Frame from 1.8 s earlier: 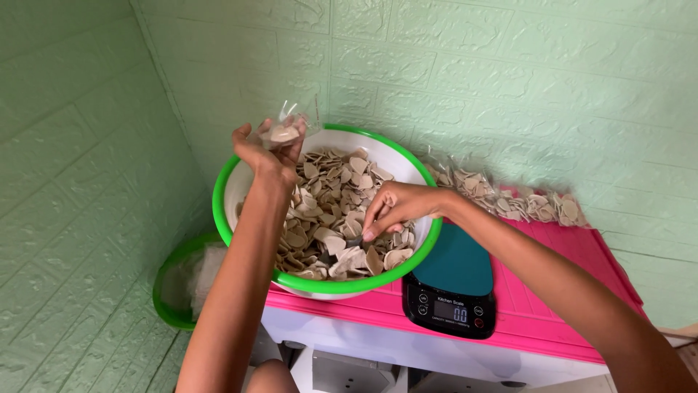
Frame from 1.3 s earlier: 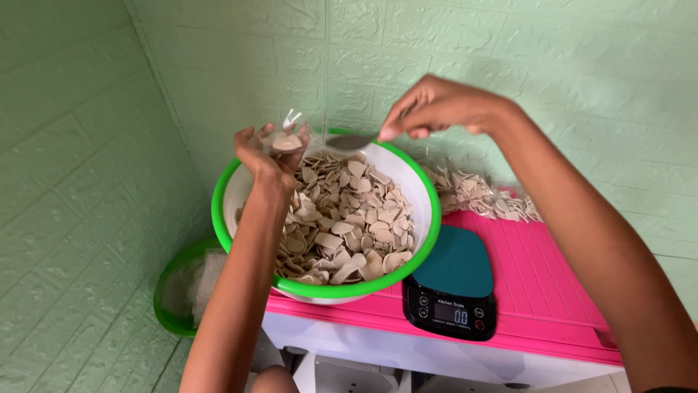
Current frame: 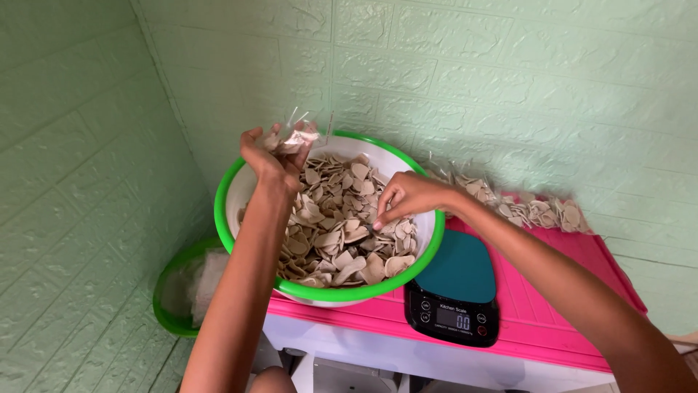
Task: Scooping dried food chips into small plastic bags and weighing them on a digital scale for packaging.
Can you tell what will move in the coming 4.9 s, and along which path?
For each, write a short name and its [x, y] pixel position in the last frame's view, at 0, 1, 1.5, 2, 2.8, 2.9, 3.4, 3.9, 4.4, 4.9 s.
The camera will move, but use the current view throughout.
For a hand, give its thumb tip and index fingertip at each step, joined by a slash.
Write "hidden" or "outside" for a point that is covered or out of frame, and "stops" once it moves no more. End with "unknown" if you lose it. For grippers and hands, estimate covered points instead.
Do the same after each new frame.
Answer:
metal spoon: [369, 231] [344, 239] [392, 133] [330, 103] [370, 202] [366, 208] [361, 231] [356, 225] [392, 141] [332, 113]
left hand: [258, 129]/[277, 130] [258, 126]/[275, 128] [262, 129]/[278, 129] [266, 130]/[284, 124] [286, 119]/[272, 109] [287, 118]/[275, 108] [291, 121]/[278, 117] [291, 121]/[293, 117] [293, 112]/[304, 118] [292, 117]/[297, 124]
right hand: [376, 229]/[377, 226] [342, 240]/[353, 246] [404, 133]/[414, 147] [358, 98]/[354, 99] [377, 200]/[371, 201] [377, 207]/[368, 208] [378, 224]/[361, 229] [372, 218]/[356, 222] [413, 136]/[391, 135] [364, 116]/[343, 110]

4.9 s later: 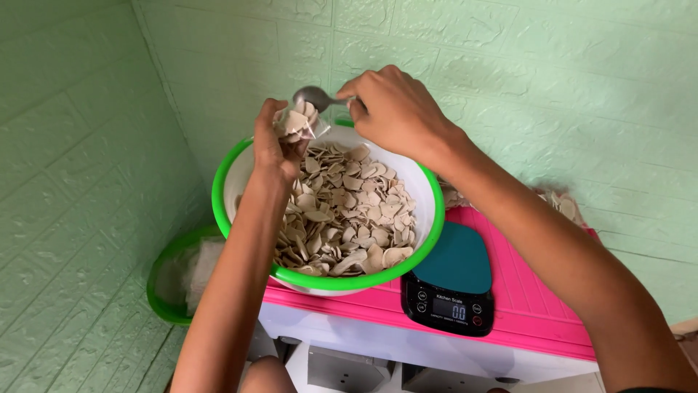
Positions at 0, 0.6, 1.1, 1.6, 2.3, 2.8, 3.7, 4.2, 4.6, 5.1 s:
small clear plastic bag of chips: [298, 120] [291, 117] [293, 118] [296, 120] [303, 116] [313, 117] [335, 122] [339, 135] [307, 118] [299, 99]
metal spoon: [327, 99] [349, 204] [347, 208] [390, 118] [334, 94] [343, 86] [365, 86] [366, 94] [359, 96] [350, 137]
left hand: [285, 104]/[291, 111] [270, 100]/[277, 114] [269, 101]/[275, 115] [277, 92]/[282, 112] [278, 96]/[287, 114] [279, 89]/[302, 105] [343, 114]/[327, 107] [362, 151]/[346, 134] [326, 148]/[297, 113] [331, 107]/[309, 110]
right hand: [362, 103]/[339, 97] [370, 207]/[360, 211] [363, 206]/[355, 206] [414, 117]/[405, 113] [342, 122]/[346, 101] [350, 110]/[339, 101] [350, 116]/[354, 100] [358, 111]/[349, 116] [371, 121]/[357, 126] [364, 147]/[353, 137]

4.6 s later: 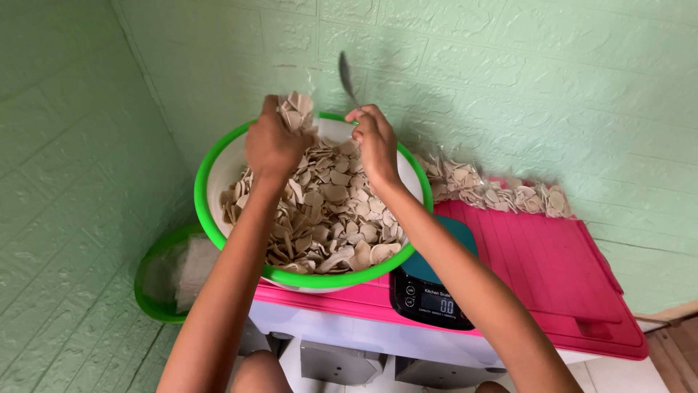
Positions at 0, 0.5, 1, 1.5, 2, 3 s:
small clear plastic bag of chips: [296, 110] [286, 90] [304, 101] [303, 105] [310, 128] [329, 128]
metal spoon: [349, 87] [340, 130] [355, 196] [362, 192] [389, 145] [364, 55]
left hand: [316, 141]/[286, 105] [319, 98]/[297, 101] [331, 111]/[304, 100] [317, 131]/[299, 105] [318, 156]/[300, 127] [347, 144]/[333, 109]
right hand: [362, 113]/[347, 118] [355, 140]/[343, 130] [373, 193]/[364, 196] [377, 189]/[369, 191] [410, 138]/[397, 142] [365, 90]/[373, 76]

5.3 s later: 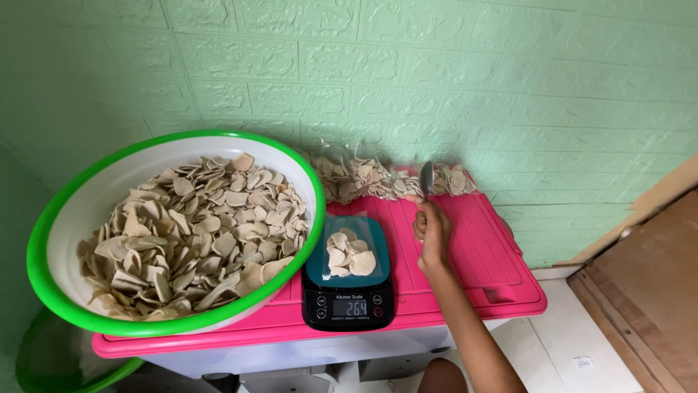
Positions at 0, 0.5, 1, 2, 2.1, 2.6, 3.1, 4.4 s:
small clear plastic bag of chips: [349, 251] [349, 251] [349, 251] [344, 170] [306, 166] [182, 148] [196, 168] [194, 171]
metal spoon: [425, 186] [417, 187] [393, 196] [406, 124] [356, 108] [283, 151] [252, 231] [241, 219]
right hand: [418, 201]/[408, 198] [415, 204]/[402, 200] [390, 210]/[392, 215] [375, 150]/[366, 155] [330, 135]/[322, 140] [286, 159]/[286, 163] [271, 218]/[274, 222] [257, 205]/[252, 211]

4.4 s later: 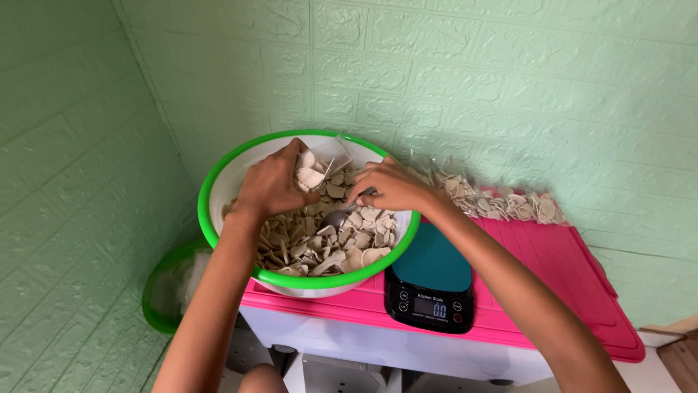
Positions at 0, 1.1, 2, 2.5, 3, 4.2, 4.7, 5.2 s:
small clear plastic bag of chips: [316, 167] [313, 171] [338, 174] [463, 221] [440, 253] stops
metal spoon: [345, 213] [377, 167] [344, 138] [473, 200] [512, 249] [512, 261] [511, 262] [528, 242]
left hand: [320, 196]/[302, 163] [322, 202]/[297, 168] [331, 175]/[321, 165] [329, 171]/[324, 160] [331, 176]/[324, 161] [321, 181]/[319, 166] [319, 178]/[320, 166] [309, 168]/[312, 156]
right hand: [360, 203]/[354, 208] [400, 155]/[384, 155] [355, 151]/[351, 144] [482, 210]/[477, 198] [489, 248]/[499, 235] [511, 259]/[511, 251] [512, 260]/[510, 252] [523, 247]/[539, 234]

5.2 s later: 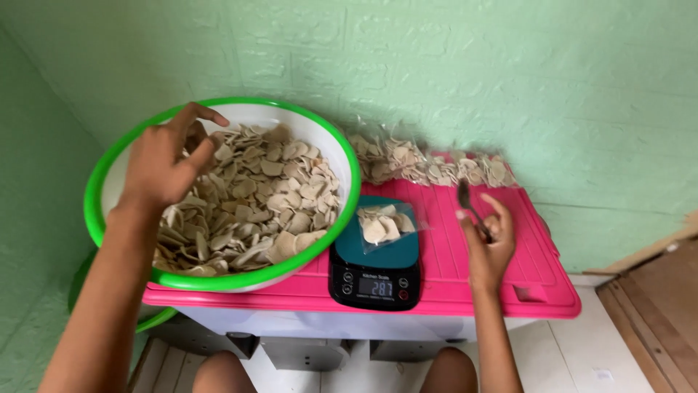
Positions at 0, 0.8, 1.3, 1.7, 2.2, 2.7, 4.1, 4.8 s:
metal spoon: [471, 207] [293, 173] [270, 158] [276, 157] [454, 187] [443, 203] [408, 175] [407, 172]
left hand: [216, 139]/[223, 125] [214, 139]/[219, 126] [220, 144]/[225, 133] [218, 139]/[218, 130] [210, 134]/[219, 133] [211, 135]/[218, 138] [209, 132]/[221, 143] [209, 132]/[221, 144]
right hand: [466, 213]/[482, 198] [312, 162]/[311, 164] [264, 165]/[270, 167] [293, 145]/[288, 146] [475, 180]/[464, 183] [461, 200]/[454, 199] [414, 195]/[435, 208] [417, 201]/[427, 197]

